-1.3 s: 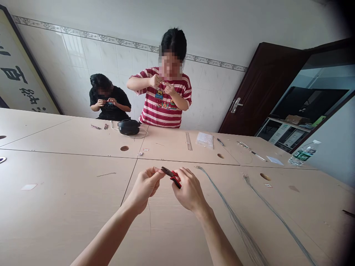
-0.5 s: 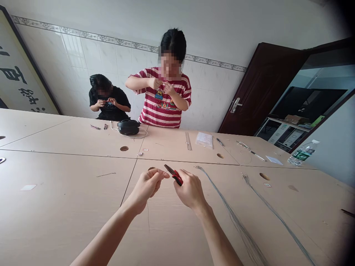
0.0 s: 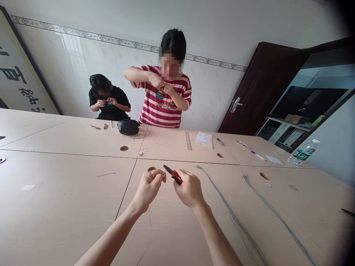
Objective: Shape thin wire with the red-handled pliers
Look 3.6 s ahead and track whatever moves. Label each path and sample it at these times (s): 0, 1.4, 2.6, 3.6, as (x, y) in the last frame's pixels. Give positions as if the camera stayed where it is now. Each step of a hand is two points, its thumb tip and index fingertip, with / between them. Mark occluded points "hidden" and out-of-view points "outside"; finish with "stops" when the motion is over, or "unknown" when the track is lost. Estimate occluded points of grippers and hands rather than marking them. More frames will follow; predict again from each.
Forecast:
left hand: (160, 180)/(162, 184) (161, 181)/(162, 186) (163, 172)/(161, 177) (167, 170)/(165, 173)
right hand: (178, 179)/(175, 181) (179, 179)/(176, 181) (175, 181)/(172, 183) (167, 170)/(170, 174)

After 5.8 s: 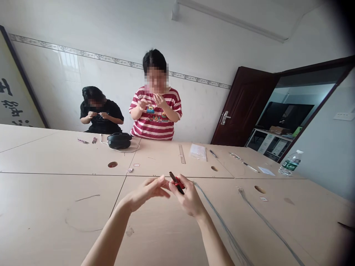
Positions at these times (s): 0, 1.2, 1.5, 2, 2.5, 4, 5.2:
red-handled pliers: (177, 183) (172, 188) (172, 188) (173, 187) (174, 187) (170, 182) (171, 185)
long thin wire strand: (92, 228) (136, 231) (146, 228) (144, 231) (145, 231) (141, 223) (143, 226)
right hand: (171, 184)/(173, 189) (165, 188)/(167, 194) (167, 188)/(168, 193) (168, 186)/(170, 192) (168, 187)/(168, 191) (174, 192)/(167, 183) (174, 192)/(167, 189)

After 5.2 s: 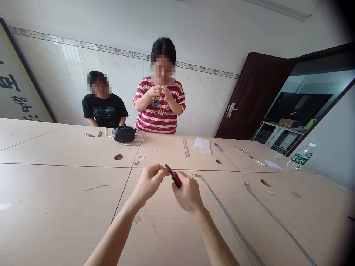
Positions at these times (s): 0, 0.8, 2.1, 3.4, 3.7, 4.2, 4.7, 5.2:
right hand: (178, 183)/(171, 181) (180, 182)/(174, 180) (180, 181)/(173, 179) (175, 175)/(173, 175) stops

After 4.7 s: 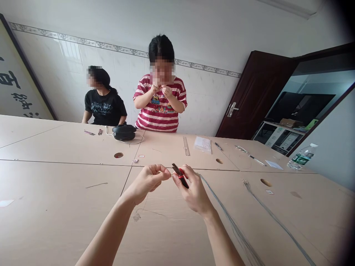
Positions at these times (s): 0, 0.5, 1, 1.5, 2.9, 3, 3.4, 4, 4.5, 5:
red-handled pliers: (180, 175) (180, 176) (181, 175) (182, 174) (181, 177) (183, 176) (185, 174) (176, 181) (182, 178) (188, 176)
long thin wire strand: (145, 211) (146, 211) (146, 210) (143, 197) (103, 219) (104, 218) (116, 215) (139, 203) (140, 212) (138, 216)
left hand: (170, 172)/(166, 177) (169, 173)/(166, 177) (170, 173)/(165, 178) (156, 163)/(160, 168) (159, 156)/(176, 176) (162, 160)/(179, 189) (174, 189)/(170, 218) (127, 146)/(144, 144) (167, 163)/(176, 177) (172, 176)/(174, 199)
right hand: (176, 175)/(175, 178) (176, 176)/(173, 178) (176, 175)/(176, 178) (178, 175)/(178, 178) (175, 177)/(177, 181) (177, 176)/(179, 180) (180, 174)/(181, 179) (171, 182)/(171, 185) (177, 178)/(177, 181) (182, 174)/(183, 179)

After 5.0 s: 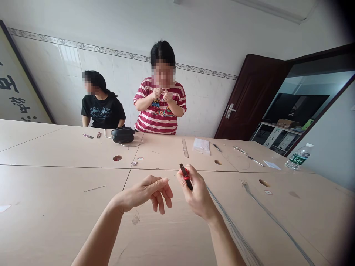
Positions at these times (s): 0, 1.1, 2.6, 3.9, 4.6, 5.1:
red-handled pliers: (186, 177) (182, 178) (179, 181) (173, 176) stops
long thin wire strand: (136, 218) (139, 215) (143, 207) (145, 200) (150, 207) (151, 208)
left hand: (170, 177)/(172, 200) (136, 155)/(125, 186) (166, 177)/(165, 185) (159, 168)/(155, 174) (165, 170)/(163, 177) (165, 175)/(162, 180)
right hand: (181, 175)/(182, 180) (176, 175)/(177, 181) (173, 179)/(173, 183) (176, 182)/(170, 176) (177, 182)/(172, 176) (177, 181)/(172, 178)

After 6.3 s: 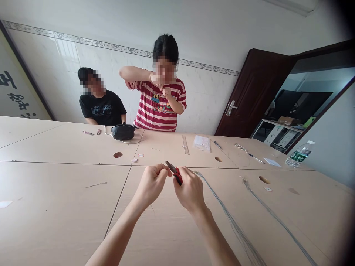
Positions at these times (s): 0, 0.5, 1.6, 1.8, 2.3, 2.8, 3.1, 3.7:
long thin wire strand: (152, 205) (155, 202) (159, 201) (159, 201) (155, 200) stops
left hand: (165, 174)/(171, 178) (165, 174)/(167, 181) (164, 174)/(166, 180) (164, 174)/(166, 180) (164, 171)/(169, 175) (168, 167)/(167, 173) stops

